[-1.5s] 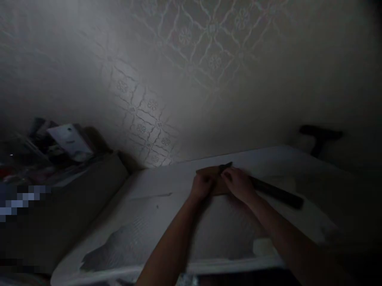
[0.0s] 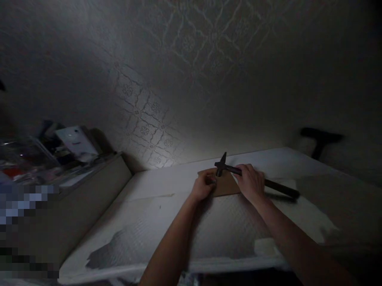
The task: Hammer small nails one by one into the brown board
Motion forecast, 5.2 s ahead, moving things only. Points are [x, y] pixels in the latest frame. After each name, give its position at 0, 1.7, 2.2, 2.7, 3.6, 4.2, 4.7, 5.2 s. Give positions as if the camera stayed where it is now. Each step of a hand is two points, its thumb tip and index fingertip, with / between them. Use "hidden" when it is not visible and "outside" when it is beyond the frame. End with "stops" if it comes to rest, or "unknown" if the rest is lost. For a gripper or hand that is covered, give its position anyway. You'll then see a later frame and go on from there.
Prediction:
left hand: [214, 187]/[215, 174] [212, 194]/[197, 178] [214, 194]/[200, 182] stops

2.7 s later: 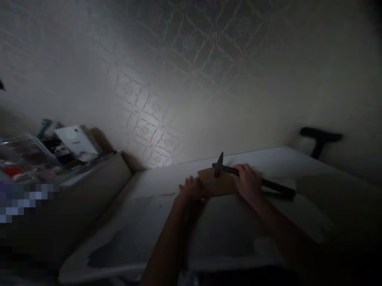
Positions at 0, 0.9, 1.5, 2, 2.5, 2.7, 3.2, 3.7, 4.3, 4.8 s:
black long-handled hammer: [253, 178] [253, 178] [253, 177] [252, 178] [252, 179] [251, 178] [251, 177] [251, 178] [251, 178] [269, 173]
right hand: [234, 175]/[233, 170] [234, 174]/[233, 170] [233, 174]/[233, 170] [232, 174]/[231, 170] [232, 174]/[231, 170] [232, 174]/[231, 170] [232, 174]/[231, 170] [232, 174]/[231, 170] [232, 175]/[231, 170] [249, 163]/[251, 161]

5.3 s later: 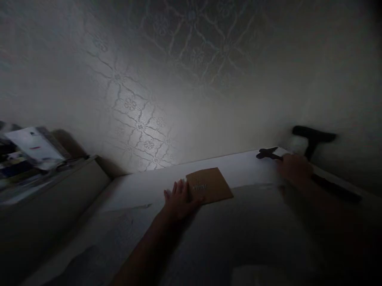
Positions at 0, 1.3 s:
left hand: [202, 199]/[186, 181] [215, 199]/[198, 181]
right hand: [276, 161]/[282, 162] [220, 179]/[218, 183]

